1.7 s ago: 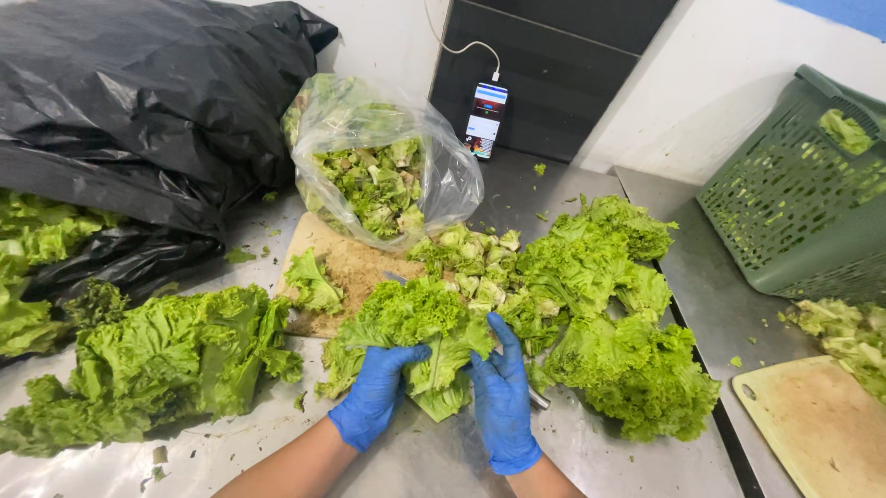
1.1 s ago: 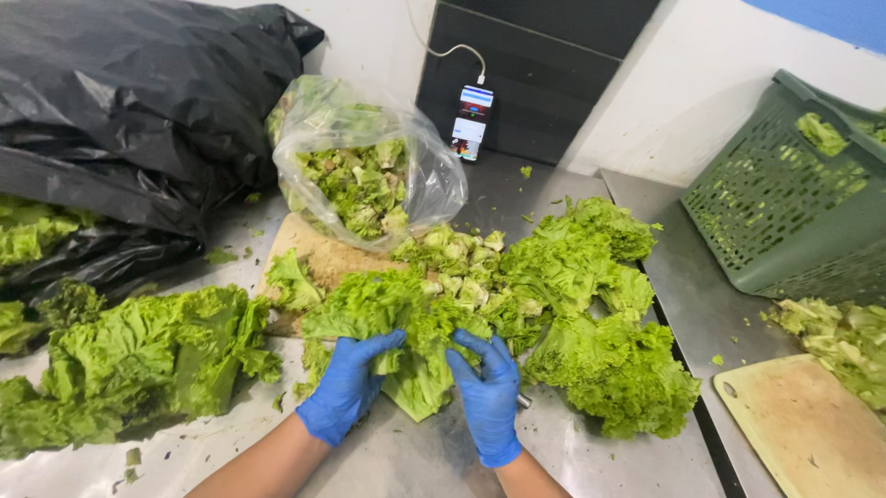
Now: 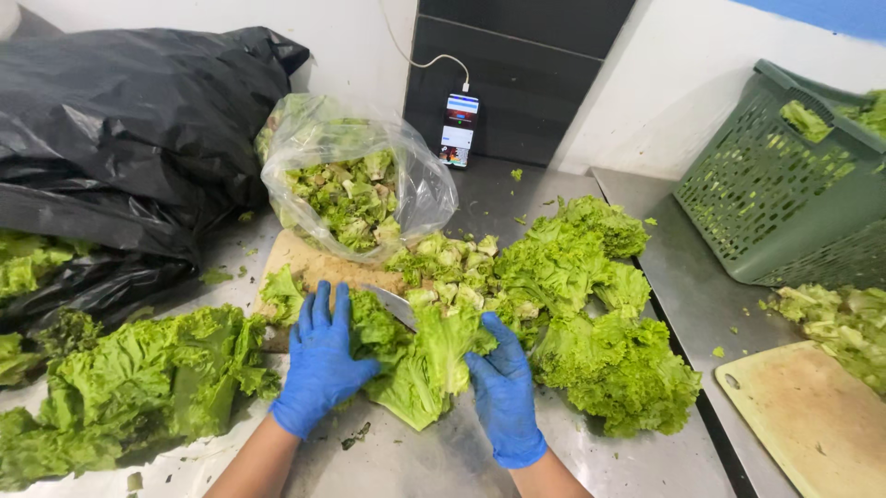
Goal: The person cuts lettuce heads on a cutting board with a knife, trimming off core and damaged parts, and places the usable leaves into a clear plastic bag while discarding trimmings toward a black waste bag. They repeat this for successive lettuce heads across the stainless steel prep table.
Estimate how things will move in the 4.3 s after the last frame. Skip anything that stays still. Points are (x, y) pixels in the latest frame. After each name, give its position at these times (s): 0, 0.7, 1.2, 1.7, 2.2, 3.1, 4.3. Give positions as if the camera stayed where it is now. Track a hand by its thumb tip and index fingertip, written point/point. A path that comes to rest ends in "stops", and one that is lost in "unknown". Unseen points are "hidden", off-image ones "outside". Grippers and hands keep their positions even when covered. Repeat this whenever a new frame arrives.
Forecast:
bunch of green lettuce leaves: (363, 326) (340, 327) stops
broad green lettuce leaf: (451, 343) (431, 354) (438, 343) (445, 347) (426, 356) (421, 363) (429, 364)
left hand: (375, 365)/(341, 282) (410, 359)/(419, 342) (384, 342)/(401, 339) (392, 377)/(423, 325) (389, 364)/(396, 347) (413, 353)/(423, 338) (385, 354)/(402, 352)
right hand: (471, 360)/(483, 316) (463, 375)/(469, 342) (463, 372)/(491, 316) (467, 382)/(484, 314) (456, 362)/(461, 350) (460, 370)/(454, 355) (468, 349)/(464, 348)

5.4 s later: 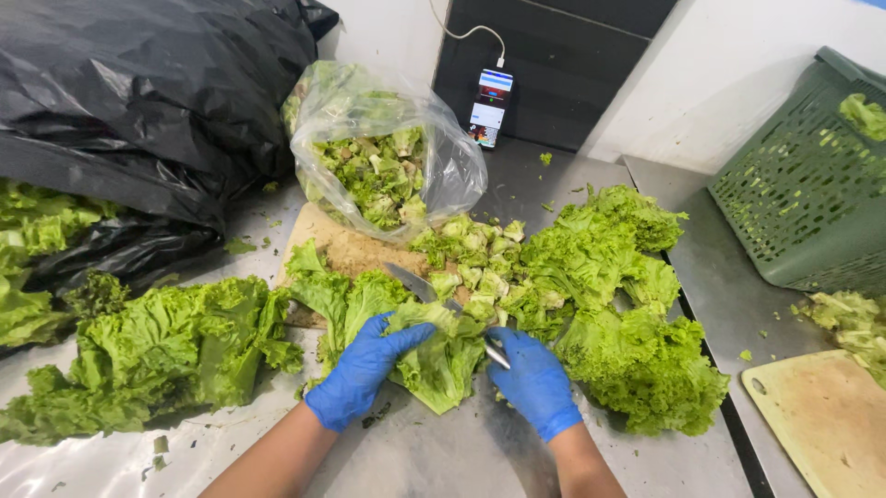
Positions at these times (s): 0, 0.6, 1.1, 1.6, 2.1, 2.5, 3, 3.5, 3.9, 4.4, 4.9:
steel chef's knife: (457, 313) (494, 296) (459, 328) (446, 327) (452, 337) (454, 340) (469, 324) (424, 336) (473, 327) (435, 347) (468, 351)
broad green lettuce leaf: (436, 340) (424, 337) (418, 341) (419, 347) (422, 340) (425, 344) (425, 346) (415, 359) (420, 355) (427, 376) (442, 388)
left hand: (426, 332)/(434, 319) (418, 328)/(422, 313) (410, 328)/(408, 308) (416, 333)/(410, 304) (434, 342)/(429, 314) (433, 338)/(433, 318) (429, 339)/(428, 322) (416, 342)/(421, 324) (416, 345)/(414, 316) (430, 357)/(437, 351) (454, 375)/(461, 362)
right hand: (491, 365)/(491, 331) (518, 346)/(522, 303) (464, 367)/(457, 337) (457, 364)/(455, 324) (465, 364)/(456, 336) (459, 365)/(457, 328) (476, 356)/(471, 317) (438, 384)/(439, 332) (461, 359)/(475, 312) (448, 378)/(450, 328) (471, 358)/(474, 336)

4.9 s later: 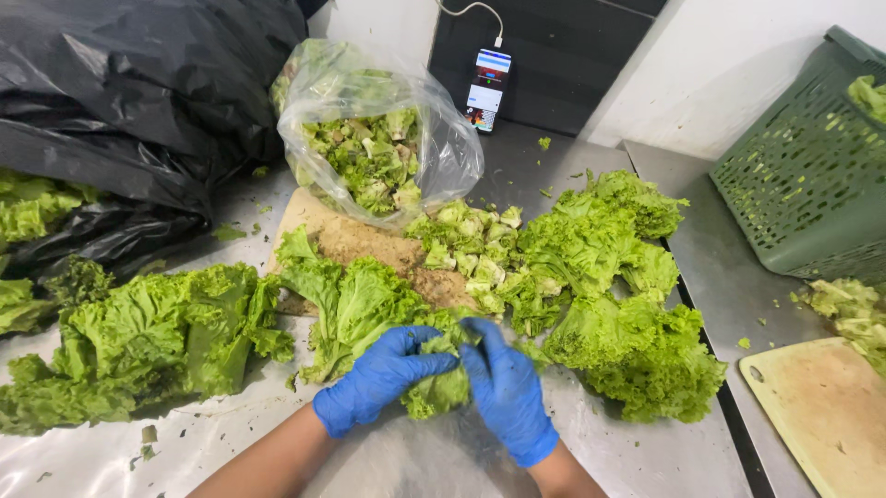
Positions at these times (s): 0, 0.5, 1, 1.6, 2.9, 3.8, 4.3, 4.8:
steel chef's knife: (464, 339) (508, 284) (496, 308) (499, 300) (486, 312) (501, 337) stops
bunch of green lettuce leaves: (363, 304) (363, 304) (368, 301) (361, 297) (386, 279) (424, 316) (433, 318) (428, 309)
broad green lettuce leaf: (438, 376) (462, 433) (453, 436) stops
left hand: (450, 363)/(457, 350) outside/(455, 471) (369, 312)/(339, 302) (341, 279)/(329, 271) (399, 320)/(411, 285) (430, 352)/(438, 317) (432, 343)/(427, 304) (437, 342)/(446, 309)
right hand: (466, 346)/(470, 324) (503, 315)/(530, 276) (484, 324)/(506, 288) (494, 328)/(520, 284) (496, 342)/(490, 315) (449, 353)/(458, 331) (472, 333)/(463, 318) (498, 332)/(497, 308)

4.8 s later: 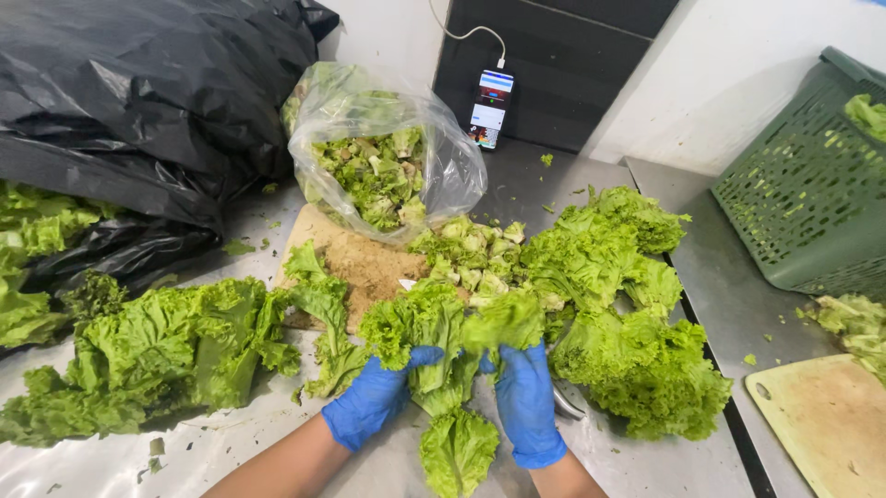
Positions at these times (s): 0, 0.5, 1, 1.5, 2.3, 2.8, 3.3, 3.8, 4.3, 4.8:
bunch of green lettuce leaves: (432, 324) (441, 327) (436, 333) (450, 329) (448, 325) (439, 328) (390, 315) (437, 320) (444, 336) (445, 322)
left hand: (440, 356)/(449, 324) (433, 349)/(442, 323) (432, 356)/(445, 326) (429, 347)/(431, 320) (433, 353)/(439, 328) (436, 354)/(433, 312) (419, 339)/(414, 315) (408, 356)/(432, 336) (440, 370)/(449, 342) (426, 351)/(431, 334)
right hand: (501, 347)/(501, 323) (484, 351)/(477, 331) (500, 334)/(492, 321) (485, 345)/(475, 320) (493, 346)/(489, 320) (476, 357)/(467, 335) (522, 345)/(519, 316) (491, 345)/(504, 317) (465, 362)/(465, 339) (497, 344)/(501, 332)

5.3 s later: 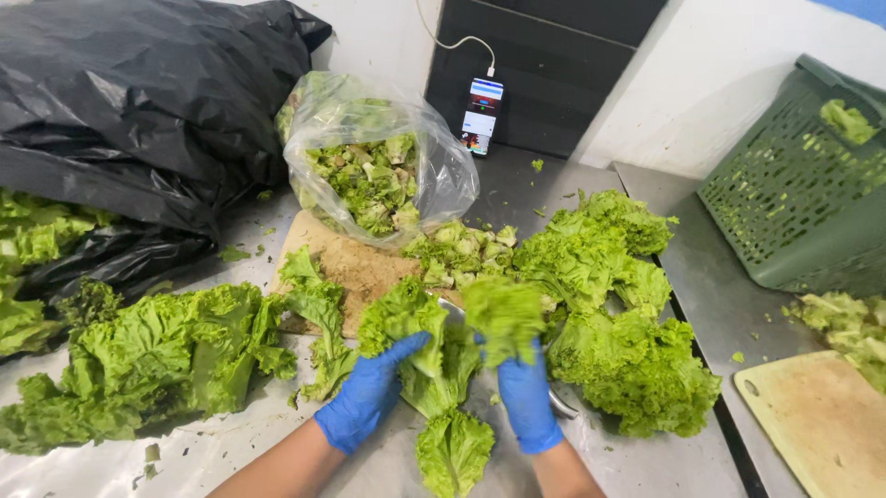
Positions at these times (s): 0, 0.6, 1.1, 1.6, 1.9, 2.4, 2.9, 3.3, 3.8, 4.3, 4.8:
bunch of green lettuce leaves: (438, 325) (445, 325) (445, 328) (466, 325) (470, 335) (455, 332) (457, 329) (475, 325) (459, 329) (446, 325) (464, 330)
left hand: (418, 342)/(426, 327) (430, 355)/(432, 324) (409, 335)/(420, 327) (431, 353)/(431, 323) (431, 360)/(424, 334) (430, 365)/(429, 335) (413, 350)/(422, 336) (395, 330)/(395, 311) (424, 343)/(427, 318) (433, 363)/(433, 334) (430, 361)/(442, 346)
right hand: (495, 353)/(502, 322) (459, 355)/(464, 333) (454, 356)/(461, 329) (499, 347)/(501, 325) (486, 361)/(486, 335) (459, 366)/(473, 331) (474, 355)/(481, 332) (485, 359)/(479, 358) (478, 346)/(483, 330) (459, 368)/(462, 343) (466, 357)/(468, 336)

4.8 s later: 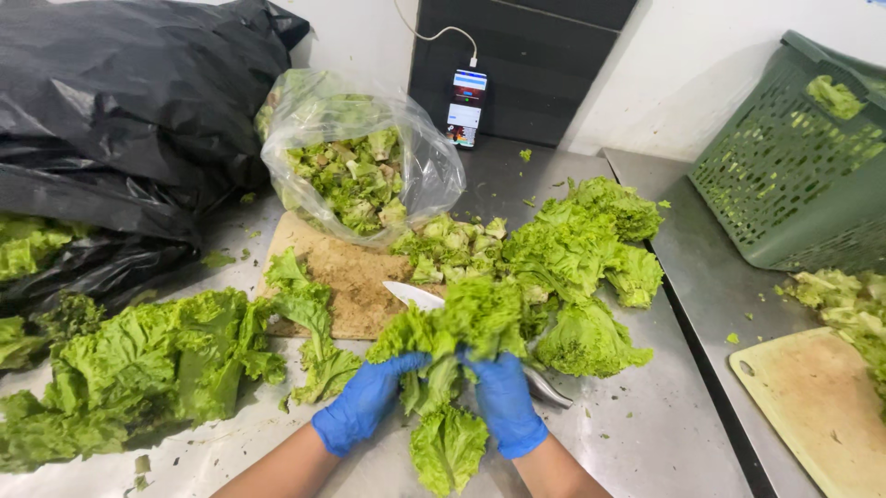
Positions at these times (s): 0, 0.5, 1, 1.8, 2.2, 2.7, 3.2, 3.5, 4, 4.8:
steel chef's knife: (485, 342) (485, 342) (485, 342) (485, 342) (485, 342) (485, 342) (485, 342) (475, 331) (524, 305) (451, 346)
bunch of green lettuce leaves: (457, 325) (492, 323) (461, 334) (431, 455) outside hidden hidden hidden hidden hidden
broad green lettuce leaf: (448, 448) (448, 448) (448, 448) outside outside hidden hidden hidden hidden hidden
small lettuce leaf piece: hidden (414, 318) (386, 356) (356, 267) (328, 252) (342, 251) (400, 276) (356, 282) (404, 330) (453, 359)
left hand: (424, 357)/(436, 342) (426, 337)/(432, 327) (415, 342)/(436, 316) (367, 286)/(354, 261) (338, 253)/(330, 233) (334, 246)/(346, 229) (401, 293)/(396, 271) (378, 296)/(364, 260) (390, 318)/(402, 317) (460, 376)/(442, 355)
right hand: (460, 352)/(462, 331) (488, 353)/(497, 329) (425, 384)/(444, 341) (475, 484)/(433, 441) outside (377, 492)/(379, 455) (458, 455)/(452, 425) (495, 361)/(485, 318) (517, 326)/(537, 279) (472, 367)/(468, 340)

